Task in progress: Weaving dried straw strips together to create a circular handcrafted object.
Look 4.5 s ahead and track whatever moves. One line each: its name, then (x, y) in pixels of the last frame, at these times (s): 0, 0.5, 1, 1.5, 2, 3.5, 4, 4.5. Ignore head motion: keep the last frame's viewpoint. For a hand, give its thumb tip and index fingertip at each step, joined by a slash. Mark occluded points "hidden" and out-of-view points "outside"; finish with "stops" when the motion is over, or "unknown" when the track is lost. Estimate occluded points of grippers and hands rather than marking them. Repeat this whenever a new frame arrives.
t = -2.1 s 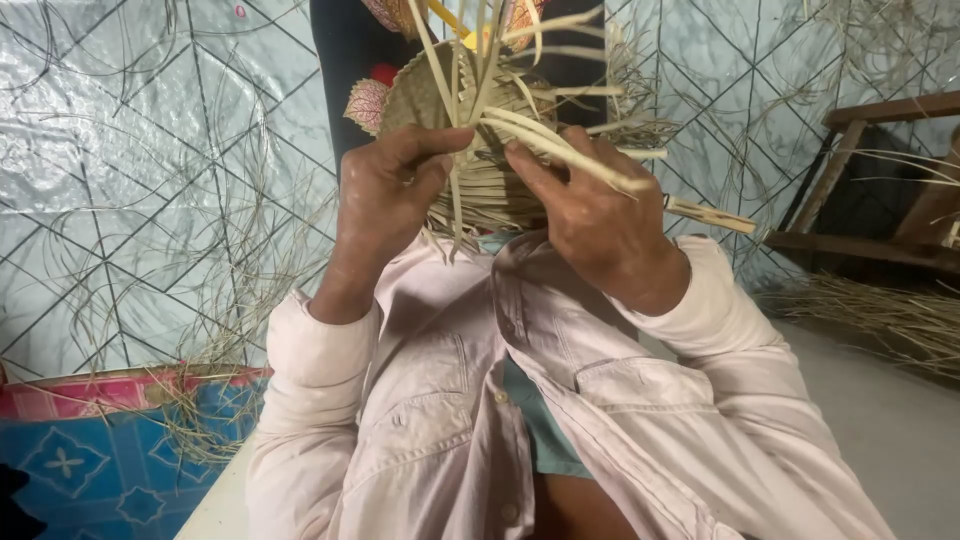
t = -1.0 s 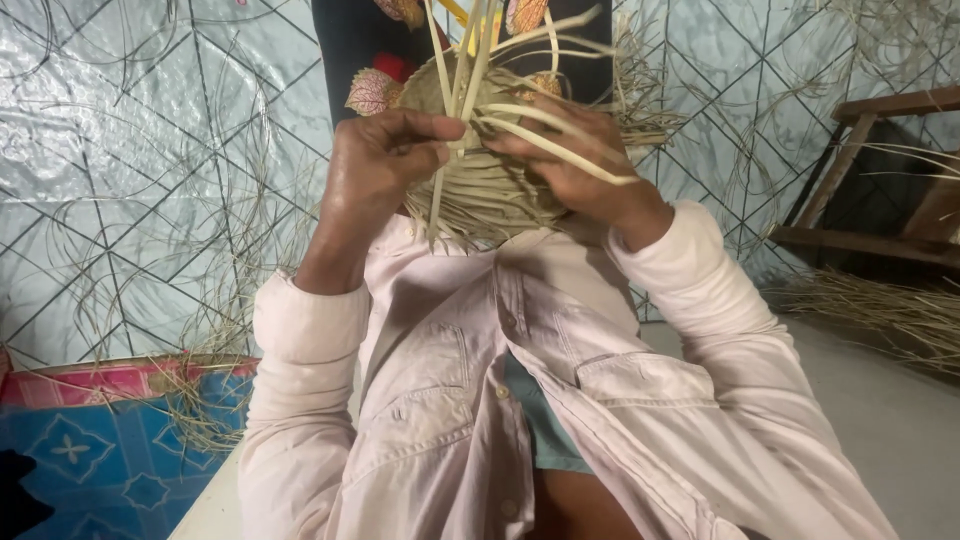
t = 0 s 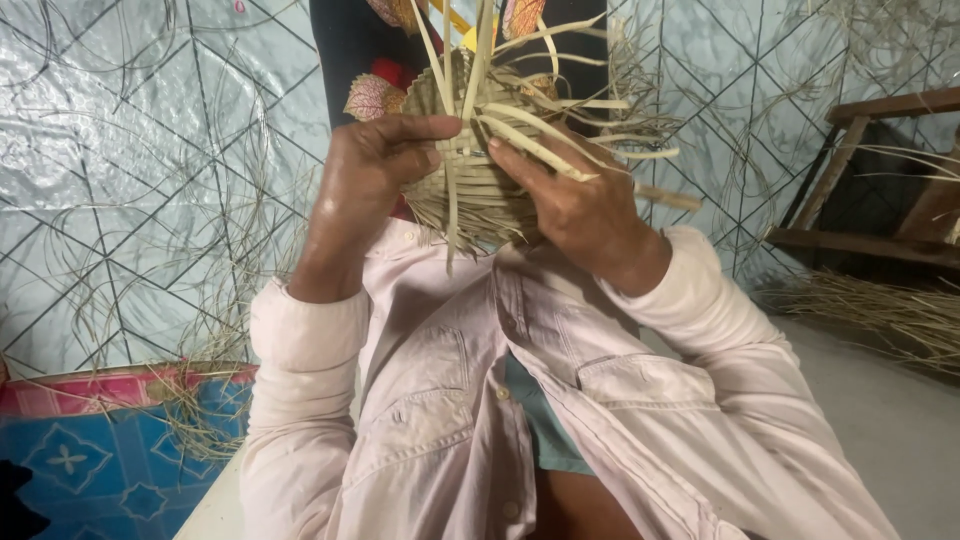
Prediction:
wooden-handled metal weaving tool: (642, 192) (657, 164) (623, 179) (494, 162) (491, 158) (480, 149) stops
left hand: (436, 164)/(451, 132) (440, 178)/(463, 153) (425, 182)/(464, 148) (486, 233)/(490, 234) (449, 193)/(433, 178) (433, 176)/(433, 172) stops
right hand: (521, 164)/(477, 139) (535, 165)/(523, 172) (505, 167)/(494, 165) (511, 162)/(506, 155) (507, 159)/(503, 162) (500, 154)/(502, 147) (504, 156)/(502, 158) (501, 154)/(504, 162)

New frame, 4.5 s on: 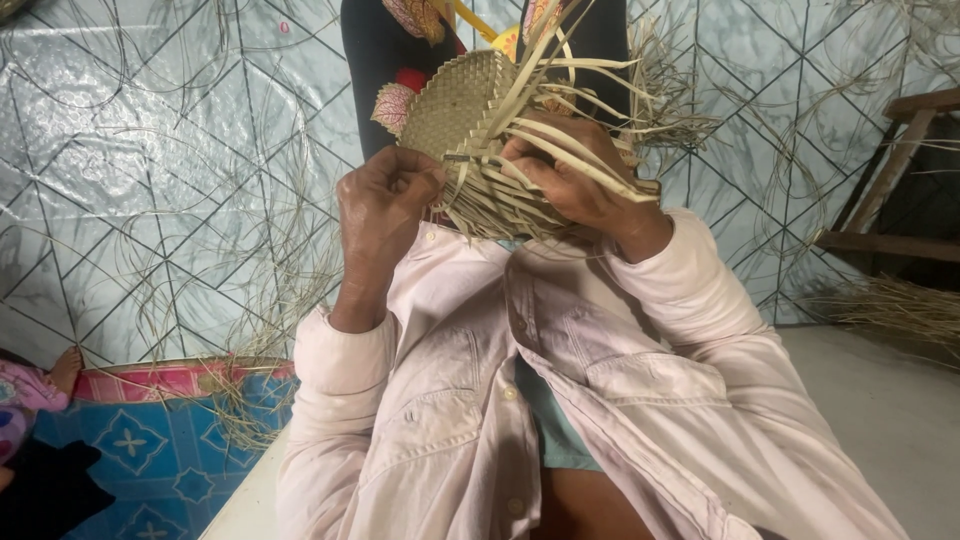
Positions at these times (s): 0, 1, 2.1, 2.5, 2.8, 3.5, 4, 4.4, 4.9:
small woven straw basket: (480, 145) (505, 152) (498, 155) (499, 153) (496, 153) (493, 152) (489, 150) (488, 154) (497, 136)
wooden-handled metal weaving tool: (483, 159) (665, 170) (680, 165) (696, 201) (697, 213) (694, 219) (688, 224) (690, 235) (700, 199)
left hand: (439, 176)/(439, 176) (460, 149)/(441, 142) (466, 168)/(443, 120) (460, 145)/(458, 122) (458, 135)/(455, 120) (450, 127)/(453, 122) (444, 113)/(445, 124) (447, 119)/(450, 127) (448, 126)/(442, 117)
right hand: (505, 158)/(507, 166) (527, 149)/(523, 140) (582, 138)/(538, 129) (599, 161)/(566, 142) (597, 170)/(574, 150) (599, 174)/(572, 150) (600, 174)/(571, 153) (602, 178)/(578, 156) (581, 193)/(563, 188)

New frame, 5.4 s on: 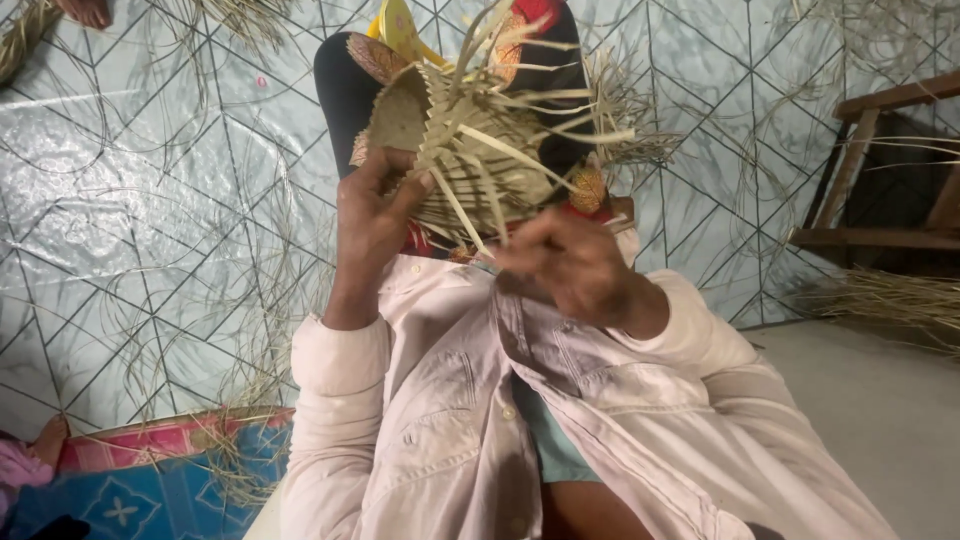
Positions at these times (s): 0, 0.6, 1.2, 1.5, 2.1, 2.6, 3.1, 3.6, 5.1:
small woven straw basket: (458, 153) (457, 184) (466, 190) (465, 191) (461, 189) (452, 183) (471, 187) (469, 192) (457, 179)
wooden-handled metal weaving tool: (670, 205) (678, 207) (643, 192) (625, 193) (637, 199) (633, 194) (604, 179) (464, 196) (435, 182)
left hand: (433, 184)/(428, 171) (421, 203)/(418, 185) (417, 196)/(453, 177) (430, 212)/(444, 179) (423, 200)/(453, 175) (428, 203)/(468, 177) (417, 199)/(449, 173) (417, 200)/(458, 182) (411, 215)/(392, 211)
right hand: (497, 263)/(492, 253) (566, 172)/(544, 158) (537, 175)/(501, 170) (519, 181)/(480, 179) (519, 186)/(485, 184) (519, 186)/(498, 194) (511, 196)/(479, 187) (498, 196)/(478, 196) (471, 185)/(459, 181)

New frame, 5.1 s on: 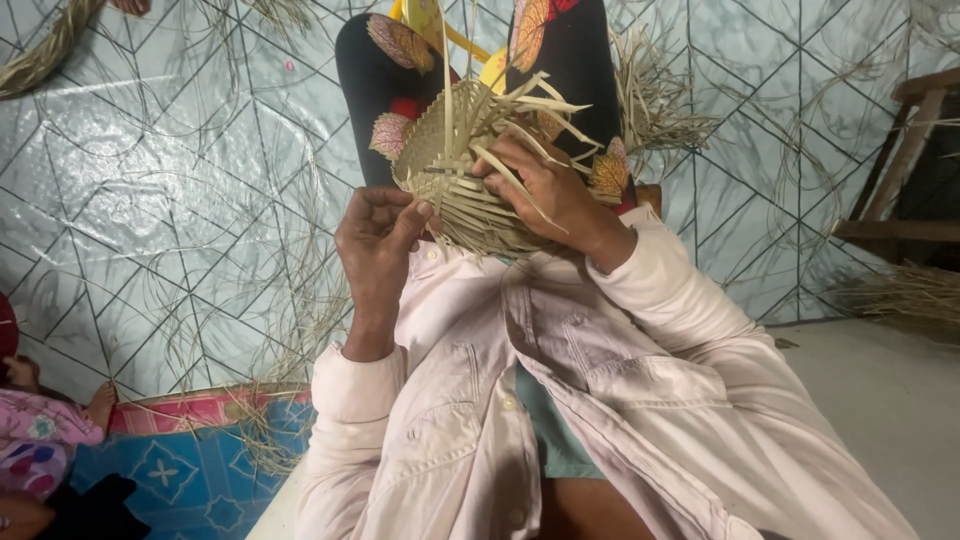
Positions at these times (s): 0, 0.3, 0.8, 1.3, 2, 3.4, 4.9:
left hand: (426, 204)/(407, 200) (418, 199)/(402, 191) (435, 227)/(411, 219) (447, 201)/(419, 196) (439, 199)/(437, 221) (436, 190)/(424, 187) (454, 185)/(444, 148)
right hand: (487, 173)/(474, 170) (487, 181)/(476, 175) (489, 170)/(478, 170) (486, 169)/(477, 163) (484, 170)/(477, 166) (490, 178)/(489, 174) (506, 168)/(476, 158)

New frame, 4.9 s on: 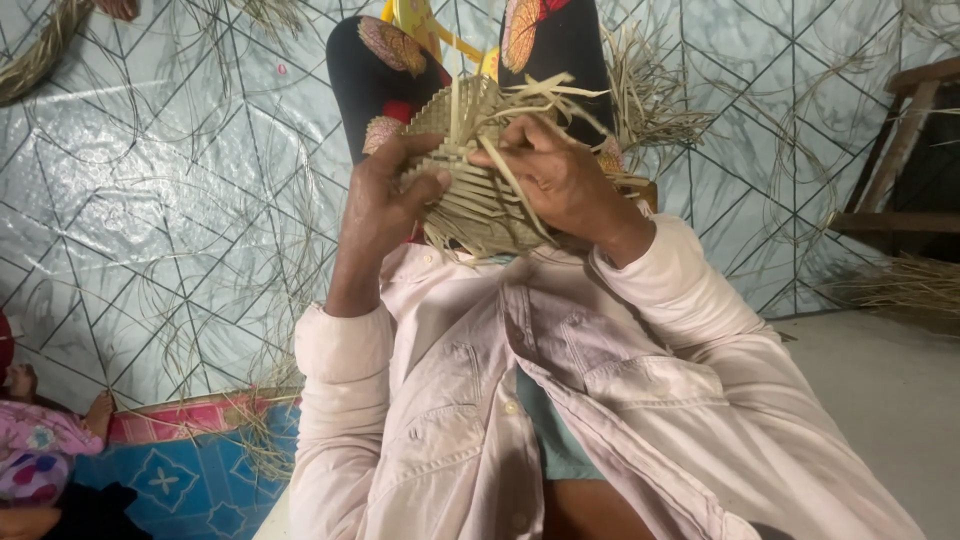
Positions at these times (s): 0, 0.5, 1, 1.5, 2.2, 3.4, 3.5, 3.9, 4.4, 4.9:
small woven straw basket: (477, 168) (485, 171) (481, 176) (477, 166) (474, 168) (471, 153) (446, 134) (473, 166) stops
wooden-handled metal weaving tool: (456, 159) (639, 181) (502, 174) (544, 178) (553, 189) hidden hidden (635, 178) (634, 183) (640, 190)
left hand: (452, 184)/(442, 148) (452, 174)/(445, 162) (442, 175)/(448, 169) (425, 172)/(437, 157) (451, 178)/(445, 158) (433, 150)/(430, 142) (428, 151)/(422, 143) (460, 190)/(447, 151) (426, 136)/(436, 155) (427, 139)/(435, 158)
right hand: (504, 167)/(474, 157) (522, 174)/(512, 179) (554, 185)/(536, 165) (582, 190)/(562, 176) (583, 195)/(569, 179) (608, 202)/(600, 194) (629, 220)/(626, 209) (513, 151)/(489, 144) (527, 168)/(475, 156) (522, 167)/(480, 152)

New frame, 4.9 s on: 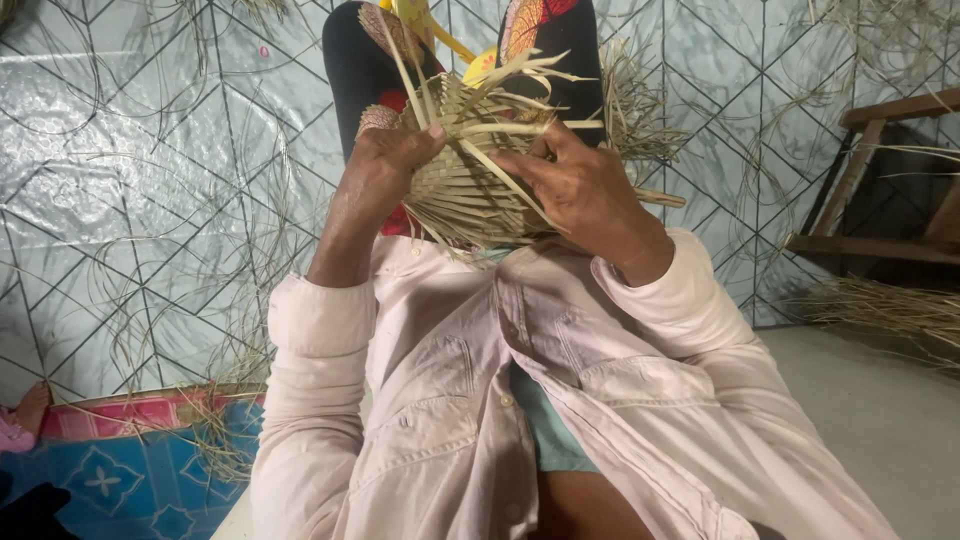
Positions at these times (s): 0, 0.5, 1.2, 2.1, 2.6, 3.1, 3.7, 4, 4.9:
small woven straw basket: (474, 165) (477, 161) (465, 157) (478, 176) (483, 176) (476, 161) (469, 148) (462, 150) (458, 143)
wooden-handled metal weaving tool: (642, 197) (641, 208) (646, 204) (636, 224) (618, 195) (628, 199) (623, 192) (624, 196) (460, 152)
left hand: (436, 132)/(440, 153) (448, 139)/(425, 187) (457, 147)/(434, 178) (459, 135)/(445, 180) (453, 132)/(433, 178) (451, 179)/(442, 136) (453, 196)/(452, 167) (454, 214)/(434, 193) (428, 186)/(428, 169)
right hand: (528, 167)/(490, 148) (533, 170)/(487, 150) (535, 171)/(500, 155) (533, 179)/(491, 163) (512, 164)/(486, 160) (510, 158)/(509, 156) (507, 168)/(505, 155) (511, 162)/(506, 156) (512, 157)/(503, 152)

